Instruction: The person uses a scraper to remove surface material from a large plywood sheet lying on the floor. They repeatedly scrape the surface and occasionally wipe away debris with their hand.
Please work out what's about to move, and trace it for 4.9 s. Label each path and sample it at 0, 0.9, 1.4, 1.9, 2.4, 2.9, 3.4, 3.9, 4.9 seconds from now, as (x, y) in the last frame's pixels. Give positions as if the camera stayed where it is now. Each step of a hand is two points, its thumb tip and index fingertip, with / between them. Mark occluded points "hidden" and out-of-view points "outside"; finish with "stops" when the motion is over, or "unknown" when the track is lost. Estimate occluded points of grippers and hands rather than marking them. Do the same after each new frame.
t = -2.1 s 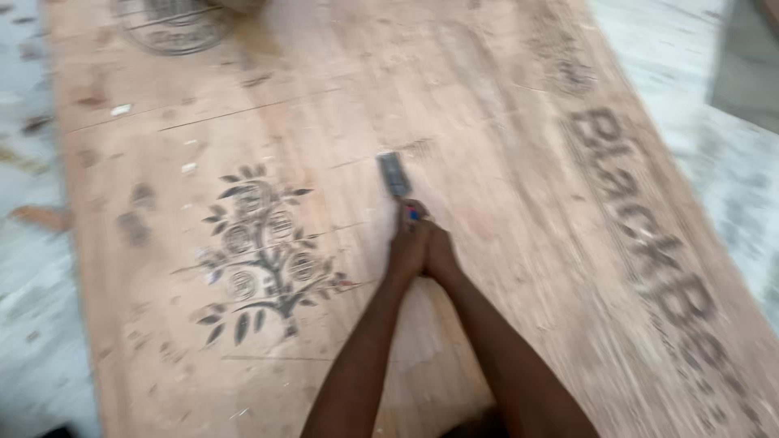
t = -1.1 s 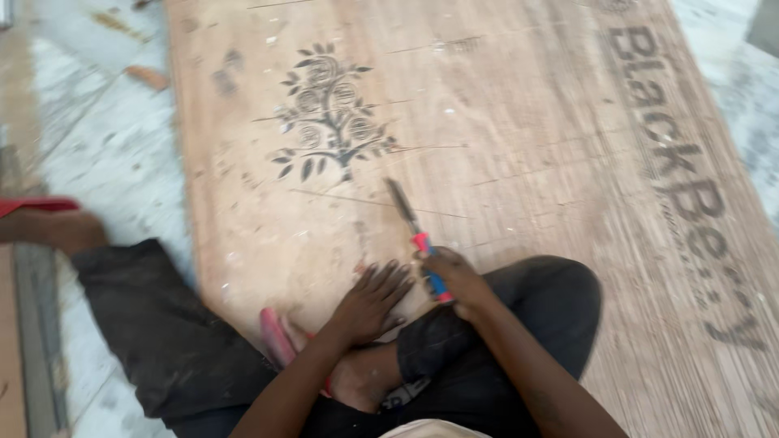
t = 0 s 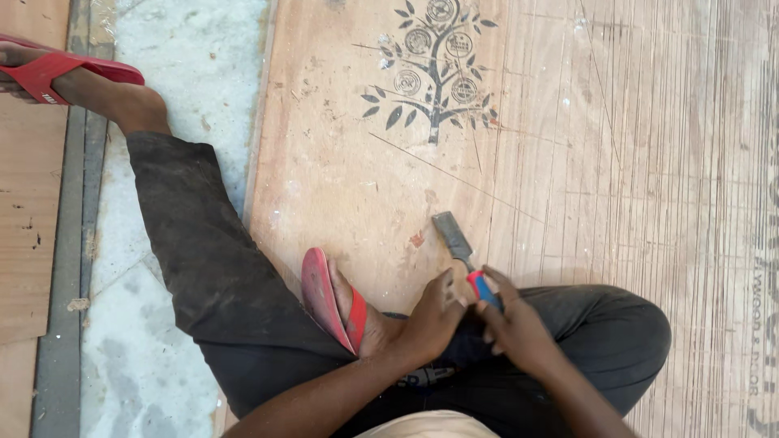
chisel with blue and red handle: (470, 266) (436, 302) (462, 287) (452, 289) (483, 256) (527, 190) (523, 189) (509, 195) (364, 180)
left hand: (463, 299)/(449, 267) (440, 301)/(442, 313) (464, 294)/(454, 286) (454, 312)/(449, 282) (489, 286)/(485, 253) (456, 261)/(471, 213) (421, 199)/(421, 152) (383, 225)/(393, 182) (374, 227)/(358, 190)
right hand: (477, 306)/(486, 271) (435, 350)/(446, 309) (474, 321)/(475, 286) (459, 328)/(465, 292) (507, 280)/(506, 250) (535, 213)/(543, 210) (528, 210)/(536, 213) (516, 216)/(527, 218) (383, 211)/(378, 187)

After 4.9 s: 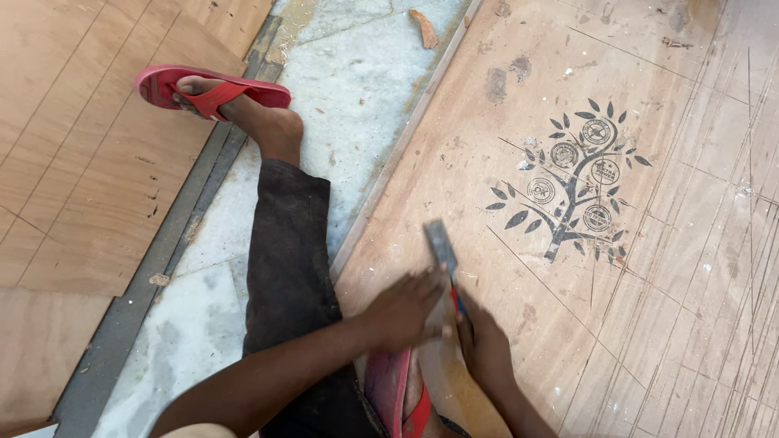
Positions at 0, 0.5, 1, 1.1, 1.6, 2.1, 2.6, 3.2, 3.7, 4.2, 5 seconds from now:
chisel with blue and red handle: (452, 279) (448, 223) (436, 190) (439, 181) (422, 256) (416, 298) (414, 313) (405, 312) (402, 312) (397, 309) (399, 288)
left hand: (448, 335)/(441, 286) (456, 260)/(447, 218) (444, 220)/(434, 187) (445, 209)/(435, 178) (448, 318)/(419, 263) (438, 346)/(411, 294) (433, 347)/(408, 299) (431, 343)/(401, 300) (427, 349)/(395, 321) (422, 329)/(395, 306) (429, 317)/(401, 295)
right hand: (459, 318)/(462, 289) (453, 255)/(456, 226) (444, 221)/(446, 193) (445, 210)/(446, 183) (441, 314)/(433, 274) (432, 340)/(425, 302) (430, 350)/(423, 310) (426, 351)/(419, 310) (431, 356)/(426, 341) (424, 341)/(422, 329) (422, 328)/(414, 306)

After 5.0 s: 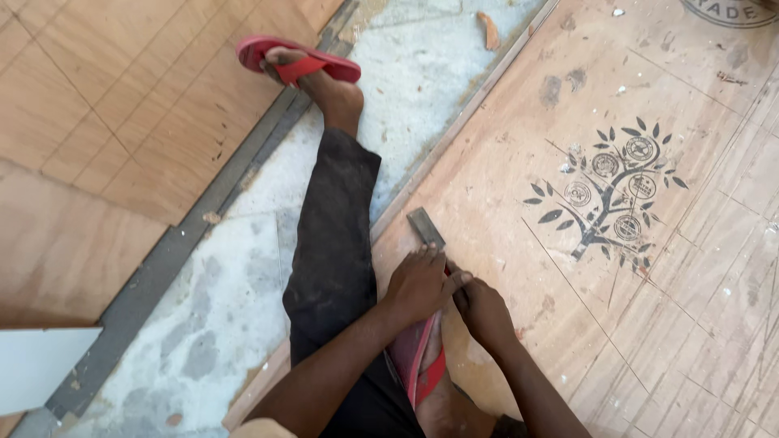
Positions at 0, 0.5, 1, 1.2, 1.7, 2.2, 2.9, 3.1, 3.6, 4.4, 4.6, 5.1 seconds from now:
chisel with blue and red handle: (442, 255) (434, 266) (436, 267) (463, 267) (528, 312) (530, 310) (731, 334) (730, 332) (713, 329) (670, 314) (628, 302) (594, 334)
left hand: (467, 285)/(441, 264) (470, 285)/(430, 267) (464, 284)/(432, 265) (465, 285)/(445, 258) (460, 255)/(465, 212) (490, 129)/(473, 91) (564, 146)/(558, 95) (624, 346)/(668, 308) (622, 176)/(628, 125) (596, 242)/(596, 205) (593, 343)/(593, 316) (426, 114)/(389, 89)
right hand: (457, 295)/(452, 275) (467, 294)/(453, 276) (462, 295)/(453, 271) (471, 296)/(476, 268) (524, 347)/(530, 348) (531, 339)/(532, 345) (700, 356)/(685, 357) (702, 355)/(688, 355) (689, 353)/(674, 352) (643, 338)/(640, 337) (605, 331)/(611, 329) (618, 368)/(653, 348)

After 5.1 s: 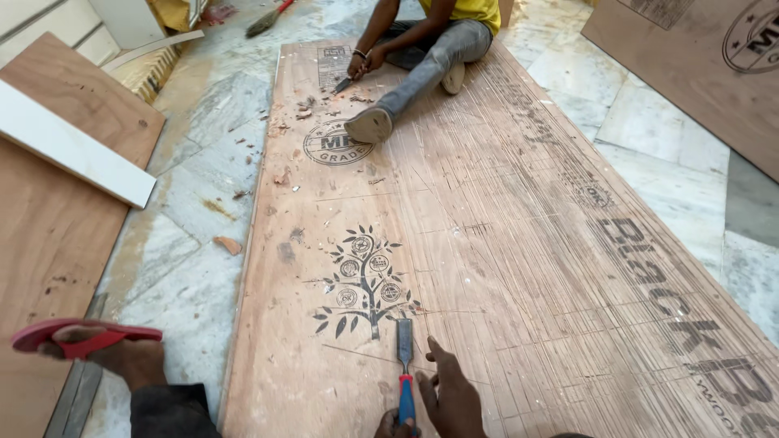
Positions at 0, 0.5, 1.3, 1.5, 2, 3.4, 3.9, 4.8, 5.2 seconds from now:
left hand: (166, 319)/(118, 323) (120, 299)/(68, 305) (140, 303)/(76, 304) (139, 303)/(73, 306) (125, 306)/(64, 309) (134, 297)/(66, 307) (133, 302)/(71, 300) (138, 304)/(77, 310) (140, 304)/(78, 304)
right hand: (419, 377)/(427, 345) (436, 391)/(441, 386) (445, 367)/(442, 332) (455, 370)/(444, 334) (441, 347)/(456, 314) (424, 363)/(430, 324) (420, 388)/(424, 378) stops

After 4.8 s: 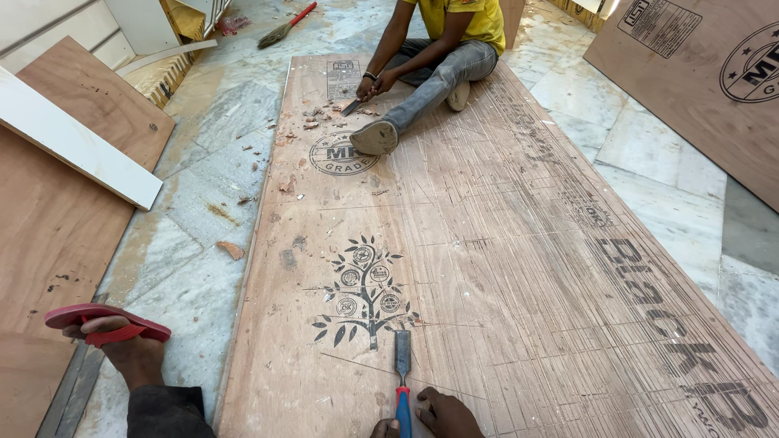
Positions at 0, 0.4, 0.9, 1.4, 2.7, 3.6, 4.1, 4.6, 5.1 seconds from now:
chisel with blue and red handle: (403, 381) (402, 382) (401, 383) (403, 384) (399, 383) (467, 379) (472, 366) stops
left hand: (136, 316)/(75, 320) (137, 317)/(76, 314) (135, 317)/(75, 311) (152, 320)/(106, 323) (402, 423)/(399, 409) (461, 414)/(459, 384) (462, 396)/(462, 375) stops
right hand: (417, 413)/(423, 402) (417, 414)/(422, 402) (416, 413)/(421, 402) (417, 414)/(422, 402) (412, 407)/(419, 383) (465, 367)/(477, 351) (468, 360)/(478, 342) stops

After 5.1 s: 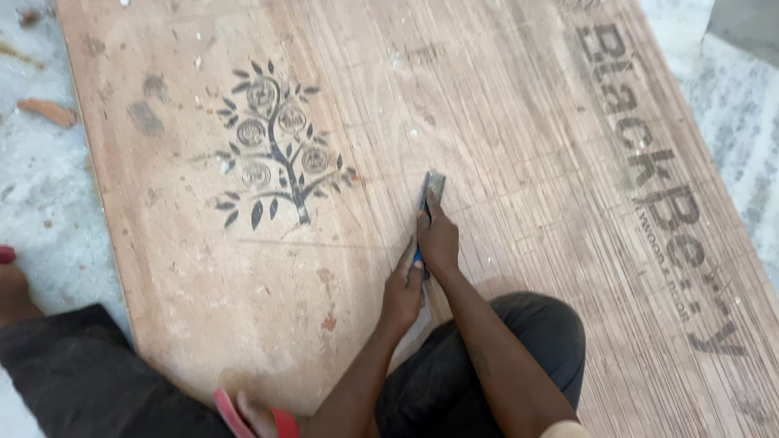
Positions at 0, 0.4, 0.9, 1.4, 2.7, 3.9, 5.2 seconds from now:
chisel with blue and red handle: (426, 223) (429, 231) (428, 234) (430, 232) (501, 222) stops
left hand: (420, 263)/(416, 236) (420, 264)/(416, 235) (420, 262)/(414, 234) (423, 264)/(416, 236) (490, 253)/(490, 228) stops
right hand: (421, 214)/(430, 192) (421, 214)/(431, 194) (421, 216)/(430, 192) (421, 215)/(430, 192) (497, 214)/(517, 196) (503, 215)/(523, 198) (502, 211)/(520, 192)

